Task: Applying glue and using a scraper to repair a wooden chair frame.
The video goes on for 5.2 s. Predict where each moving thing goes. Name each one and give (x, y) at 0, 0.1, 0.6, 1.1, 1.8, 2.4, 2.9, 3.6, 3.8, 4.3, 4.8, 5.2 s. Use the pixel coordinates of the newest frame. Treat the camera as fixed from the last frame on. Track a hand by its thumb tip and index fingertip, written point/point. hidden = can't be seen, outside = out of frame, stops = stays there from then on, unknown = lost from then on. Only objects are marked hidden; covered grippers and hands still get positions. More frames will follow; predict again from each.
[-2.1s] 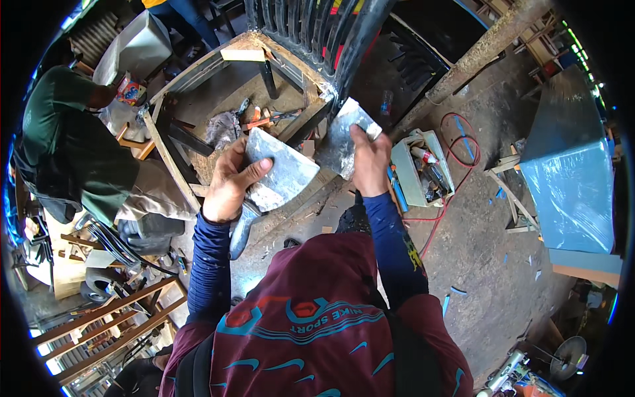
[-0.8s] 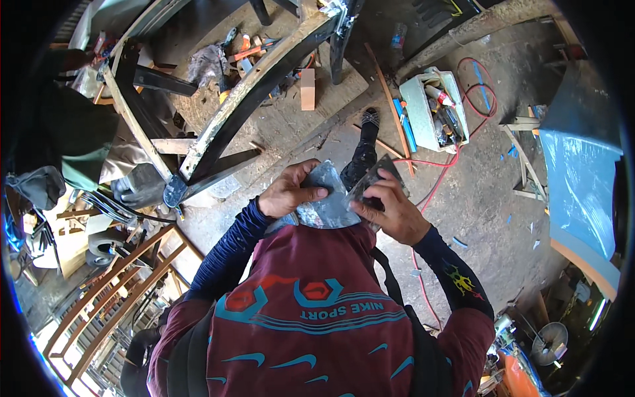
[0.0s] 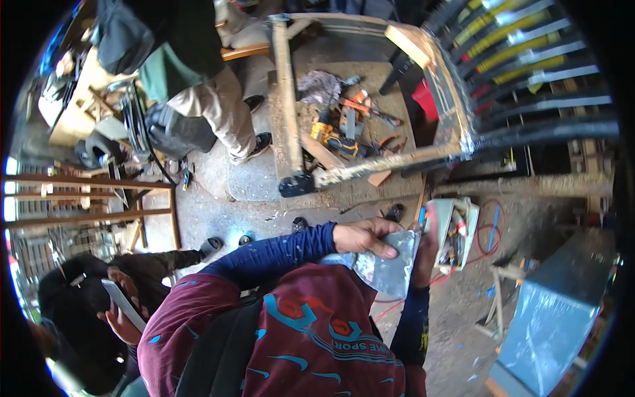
wide putty knife with blue-gray handle: (377, 265) (374, 258) (363, 224) (363, 225) (361, 183) (367, 181) (408, 173) (390, 147) (400, 154) stops
flat rectangular metal scraper: (415, 234) (416, 228) (410, 206) (404, 251) (462, 189) (459, 192) (459, 192) (444, 180) (445, 168) (437, 172) (439, 173) (445, 187)
left hand: (394, 257)/(404, 251) (393, 252)/(404, 244) (378, 218)/(382, 205) (375, 219)/(379, 204) (370, 167)/(365, 149) (379, 163)/(373, 143) (425, 160)/(423, 139) (405, 128)/(407, 118) (423, 138)/(425, 131) stops
right hand: (428, 240)/(434, 211) (411, 245)/(425, 211) (426, 233)/(417, 213) (415, 265)/(408, 255) (479, 196)/(485, 187) (469, 197)/(469, 184) (466, 199)/(468, 187) (446, 187)/(451, 184) (433, 171)/(459, 169) (424, 178)/(444, 167) (456, 165)/(457, 160) (445, 185)/(459, 177)

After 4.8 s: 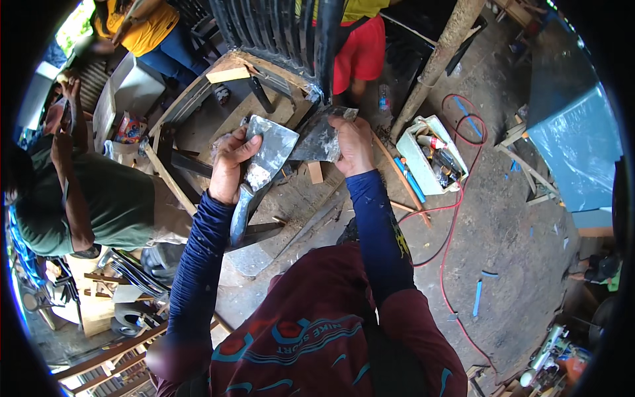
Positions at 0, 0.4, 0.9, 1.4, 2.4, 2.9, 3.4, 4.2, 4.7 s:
wide putty knife with blue-gray handle: (264, 161) (265, 160) (263, 162) (266, 161) (284, 173) (315, 192) (253, 186) (280, 179) (280, 176)
flat rectangular metal scraper: (323, 135) (343, 139) (327, 142) (324, 154) (354, 150) (382, 164) (318, 145) (289, 100) (348, 94)
left hand: (257, 134)/(264, 129) (259, 133)/(265, 128) (254, 133)/(261, 127) (257, 134)/(265, 130) (280, 148)/(281, 134) (311, 172)/(308, 146) (243, 164)/(240, 150) (273, 168)/(265, 153) (275, 170)/(266, 158)
right hand: (329, 116)/(328, 111) (342, 137)/(346, 120) (323, 148)/(323, 120) (334, 139)/(335, 131) (354, 157)/(353, 139) (384, 179)/(367, 166) (323, 124)/(321, 120) (302, 96)/(304, 91) (333, 84)/(334, 79)

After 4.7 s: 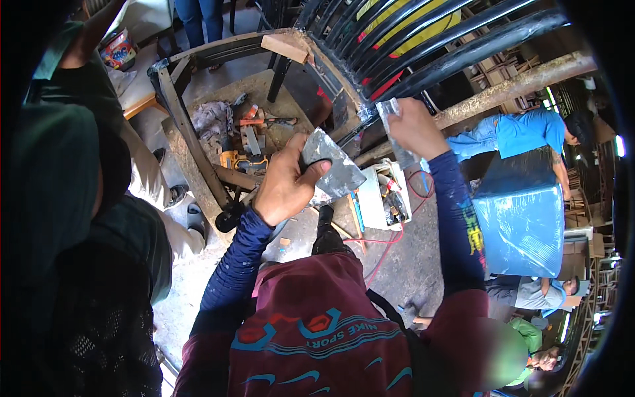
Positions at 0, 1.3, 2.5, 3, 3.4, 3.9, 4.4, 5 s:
wide putty knife with blue-gray handle: (325, 173) (343, 176) (317, 176) (318, 176) (318, 174) (319, 175) (313, 175) (304, 185)
flat rectangular metal scraper: (397, 131) (400, 145) (371, 122) (380, 117) (380, 121) (382, 122) (366, 167) (362, 146)
left hand: (325, 165)/(316, 150) (344, 167)/(345, 153) (314, 167)/(302, 154) (315, 166)/(301, 152) (316, 166)/(302, 150) (316, 166)/(303, 153) (314, 163)/(307, 150) (309, 165)/(303, 148)
right hand: (392, 118)/(390, 114) (390, 181)/(376, 168) (376, 129)/(378, 128) (384, 124)/(384, 122) (385, 129)/(385, 128) (380, 120)/(381, 117) (371, 154)/(369, 147) (373, 141)/(372, 134)

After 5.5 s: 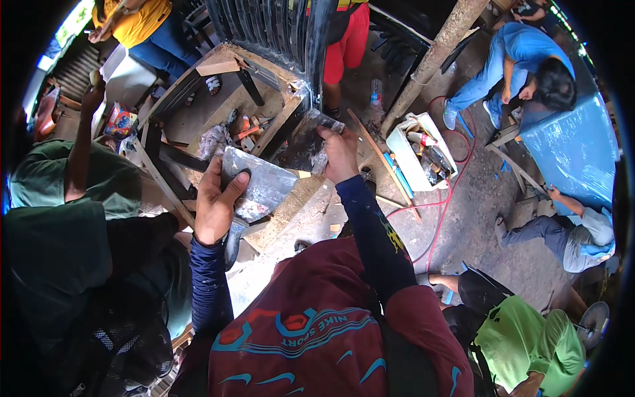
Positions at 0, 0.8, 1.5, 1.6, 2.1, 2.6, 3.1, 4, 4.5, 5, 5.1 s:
wide putty knife with blue-gray handle: (252, 193) (253, 192) (260, 187) (262, 185) (301, 215) (299, 211) (303, 209) (319, 205) (301, 221) (290, 207) (287, 207)
flat rectangular metal scraper: (310, 142) (295, 146) (319, 132) (317, 122) (339, 198) (358, 112) (341, 168) (363, 193) hidden hidden hidden
left hand: (247, 174)/(242, 155) (246, 175)/(241, 160) (252, 175)/(245, 162) (253, 176)/(243, 164) (303, 202)/(305, 186) (293, 197)/(291, 180) (303, 193)/(301, 180) (316, 195)/(316, 182) (285, 216)/(287, 213) (295, 221)/(287, 216) (289, 217)/(283, 212)
right hand: (319, 126)/(318, 120) (301, 129)/(304, 121) (325, 111)/(328, 104) (326, 102)/(328, 95) (351, 226)/(321, 218) (356, 130)/(337, 115) (364, 178)/(337, 164) (365, 191)/(360, 188) (305, 195)/(300, 189) (334, 179)/(337, 161) (338, 187)/(335, 163)

